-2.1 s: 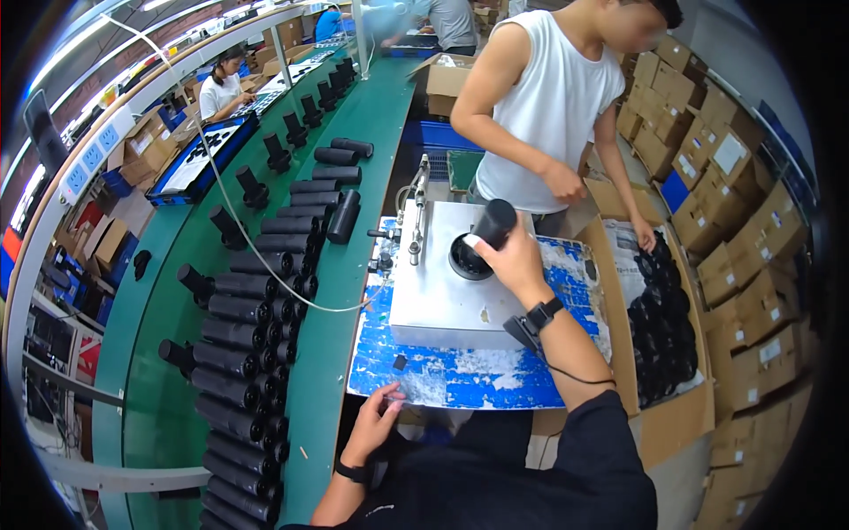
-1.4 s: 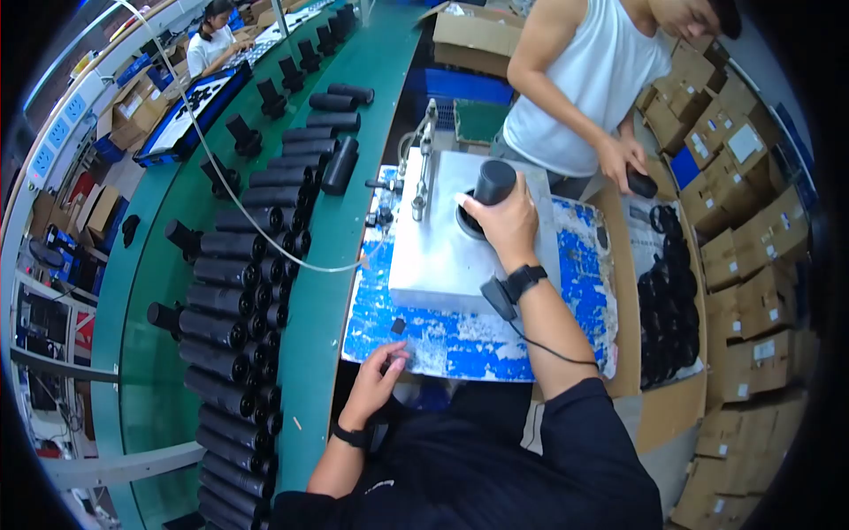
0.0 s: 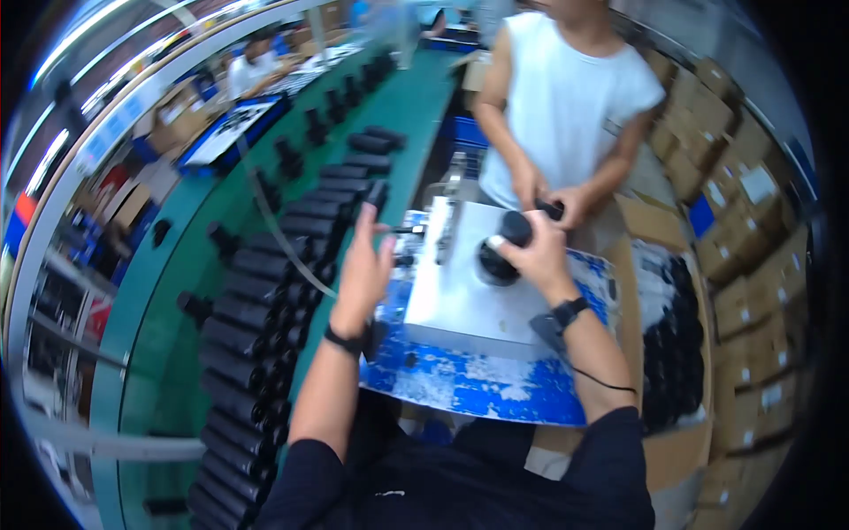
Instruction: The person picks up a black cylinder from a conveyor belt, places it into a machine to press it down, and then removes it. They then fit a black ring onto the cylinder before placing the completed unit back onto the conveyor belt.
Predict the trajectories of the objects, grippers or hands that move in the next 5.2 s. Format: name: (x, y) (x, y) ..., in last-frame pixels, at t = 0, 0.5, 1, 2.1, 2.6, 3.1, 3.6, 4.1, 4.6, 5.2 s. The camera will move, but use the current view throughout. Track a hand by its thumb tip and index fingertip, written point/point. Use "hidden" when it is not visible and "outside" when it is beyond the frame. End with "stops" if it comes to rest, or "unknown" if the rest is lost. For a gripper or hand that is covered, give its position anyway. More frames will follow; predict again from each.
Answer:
black cylinder: (508, 241) (119, 381) (158, 395) (183, 370) (182, 312) stops
black cylinder: hidden (139, 514) hidden (464, 424) (506, 390) (495, 382) (517, 324) (523, 242) (512, 244) (511, 246)
left hand: (386, 247)/(377, 224) (200, 454)/(191, 443) (162, 430)/(149, 410) (193, 352)/(181, 328) (152, 335)/(136, 309) (417, 411)/(424, 382) (467, 373)/(458, 338) (398, 387)/(396, 366) (400, 387)/(399, 368) (405, 377)/(406, 360)
right hand: (503, 226)/(525, 208) (154, 353)/(144, 311) (184, 369)/(166, 341) (452, 442)/(455, 417) (506, 393)/(504, 385) (510, 382)/(494, 369) (524, 315)/(522, 310) (513, 248)/(535, 230) (491, 253)/(520, 229) (492, 262)/(514, 230)

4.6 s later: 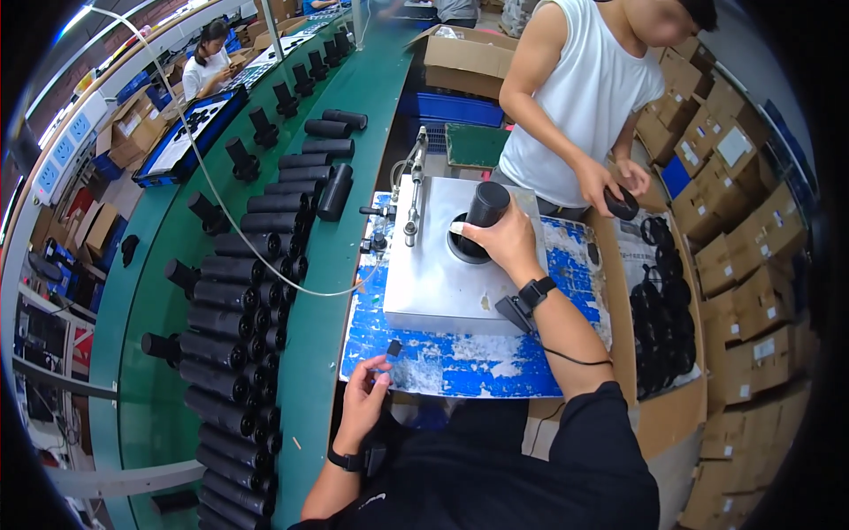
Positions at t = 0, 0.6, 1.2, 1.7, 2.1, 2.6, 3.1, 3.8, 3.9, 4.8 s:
black cylinder: (483, 216) (482, 217) (478, 222) (476, 216) (381, 367) (345, 433) (128, 376) (155, 366) stops
left hand: (387, 377)/(384, 357) (390, 366)/(389, 348) (370, 211)/(367, 203) (346, 220)/(335, 196) (356, 454)/(316, 443) (363, 487)/(348, 500) (134, 376)/(111, 365) (163, 443)/(160, 442) (160, 444)/(156, 443) (360, 372)/(352, 324)
right hand: (462, 227)/(490, 199) (464, 236)/(483, 201) (468, 238)/(490, 207) (475, 210)/(498, 186) (389, 422)/(374, 386) (336, 464)/(321, 474) (418, 427)/(408, 407) (431, 426)/(425, 412) (431, 427)/(425, 412) (386, 384)/(377, 345)

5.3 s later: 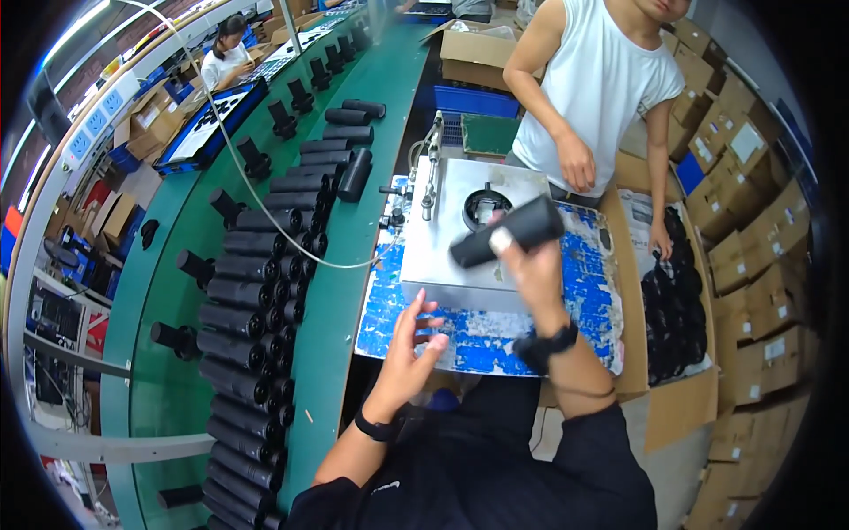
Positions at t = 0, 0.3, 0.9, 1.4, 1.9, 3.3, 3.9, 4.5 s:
black cylinder: (505, 232) (518, 200) (499, 193) (498, 197) (495, 197) (181, 363) (180, 340) (180, 340)
black cylinder: hidden hidden hidden hidden hidden (180, 468) (164, 504) (478, 364)
left hand: (445, 340)/(432, 303) (406, 350)/(397, 323) (398, 359)/(392, 337) (400, 349)/(396, 327) (387, 206)/(388, 194) (175, 468)/(154, 459) (157, 496)/(128, 479) (447, 380)/(454, 360)
right hand: (491, 244)/(494, 227) (506, 201)/(515, 188) (486, 205)/(506, 181) (488, 216)/(499, 182) (484, 209)/(509, 182) (172, 379)/(156, 354) (204, 459)/(181, 428) (467, 381)/(471, 351)

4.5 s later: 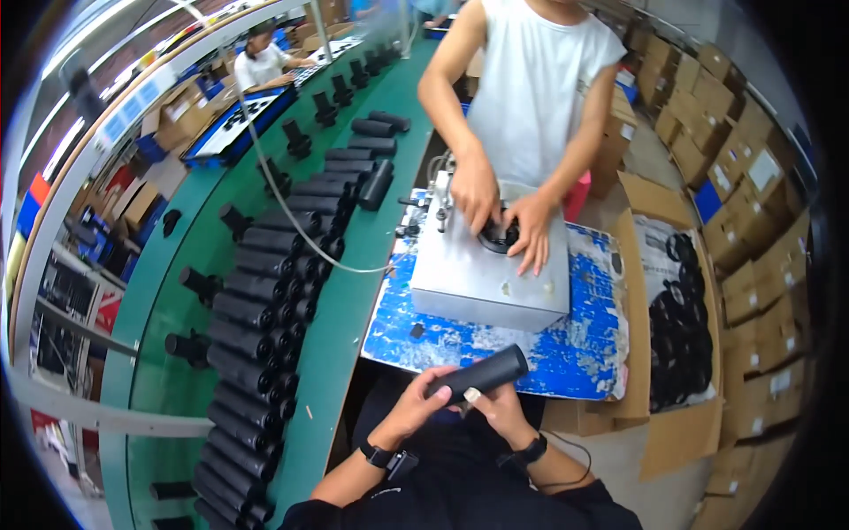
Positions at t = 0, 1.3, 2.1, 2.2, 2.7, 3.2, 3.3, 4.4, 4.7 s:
black cylinder: (478, 376) (545, 205) (507, 209) (507, 211) (512, 213) (503, 214) (505, 215) (204, 221) (174, 360)
left hand: (445, 388)/(455, 370) (420, 371)/(423, 357) (419, 368)/(423, 355) (419, 367)/(423, 353) (406, 314)/(410, 304) (405, 213)/(405, 200) (409, 214)/(409, 201) (208, 447)/(201, 431) (165, 471)/(148, 457)
right hand: (465, 392)/(472, 363) (531, 208)/(541, 198) (487, 220)/(521, 201) (487, 222)/(520, 203) (494, 219)/(526, 207) (499, 232)/(502, 198) (501, 234)/(506, 200) (196, 245)/(182, 151) (170, 366)/(161, 335)

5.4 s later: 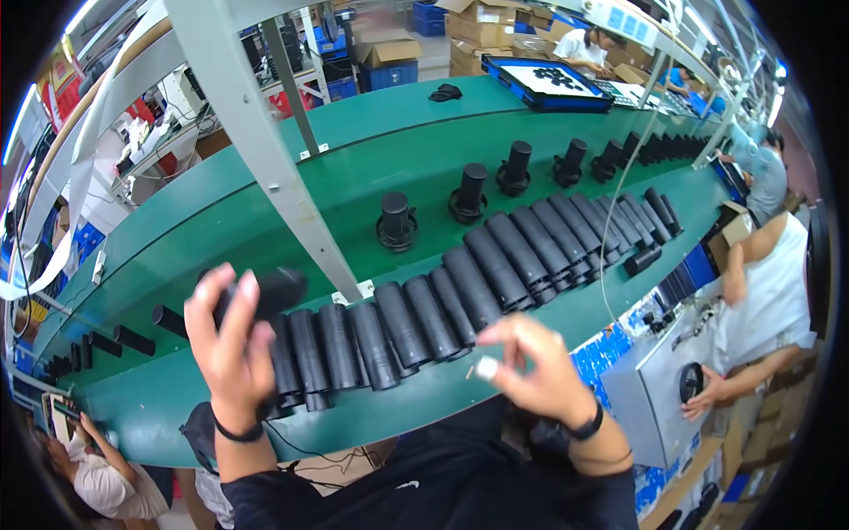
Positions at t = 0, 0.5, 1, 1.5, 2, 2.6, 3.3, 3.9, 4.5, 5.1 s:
black cylinder: (260, 297) (588, 456) (609, 464) (624, 448) (705, 386) (697, 372) (698, 373) (695, 374) (696, 376) (735, 286)
left hand: (269, 320)/(264, 283) (574, 445)/(590, 416) (597, 450)/(598, 441) (577, 445)/(603, 423) (553, 416)/(566, 400) (552, 415)/(563, 403) (661, 302)/(661, 295) (660, 303)/(655, 298) (659, 300)/(656, 294) (457, 389)/(468, 369)
right hand: (479, 369)/(482, 332) (574, 464)/(591, 441) (614, 467)/(612, 456) (634, 452)/(633, 442) (703, 383)/(713, 384) (688, 366)/(705, 372) (691, 375)/(710, 372) (685, 381)/(704, 372) (689, 378)/(707, 376) (747, 298)/(775, 268)

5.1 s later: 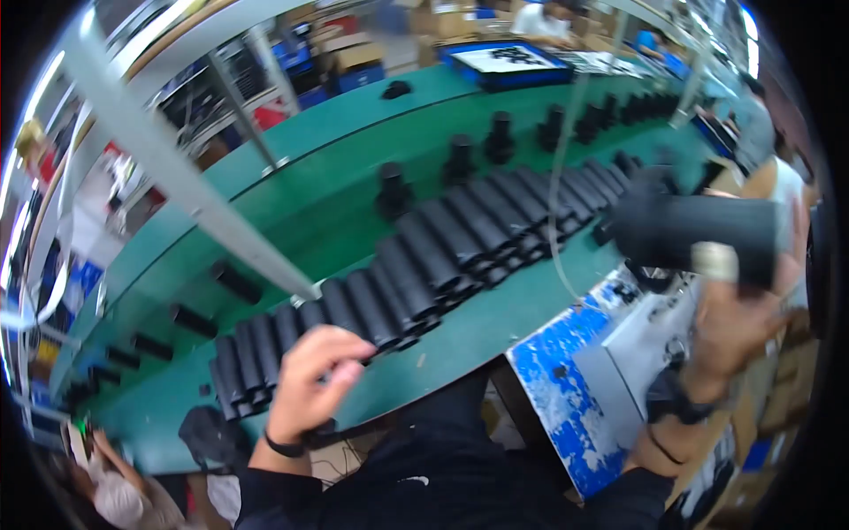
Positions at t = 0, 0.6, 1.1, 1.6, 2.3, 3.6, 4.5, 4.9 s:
black cylinder: (696, 236) (327, 219) (346, 199) stops
black cylinder: (236, 281) (236, 283) (237, 391) (625, 451) (577, 446) (608, 465) (712, 356) (715, 335)
left hand: (360, 376)/(371, 356) (235, 283)/(227, 257) (328, 437)/(299, 376) (556, 425)/(567, 432) (524, 441)/(541, 415) (487, 351)/(489, 349) (491, 354)/(494, 351) (622, 403)/(644, 389)
right hand: (711, 249)/(751, 205) (327, 222)/(330, 189) (380, 413)/(382, 358) (610, 446)/(603, 427) (555, 443)/(561, 431) (593, 471)/(592, 453) (694, 348)/(706, 351) (694, 343)/(720, 335)

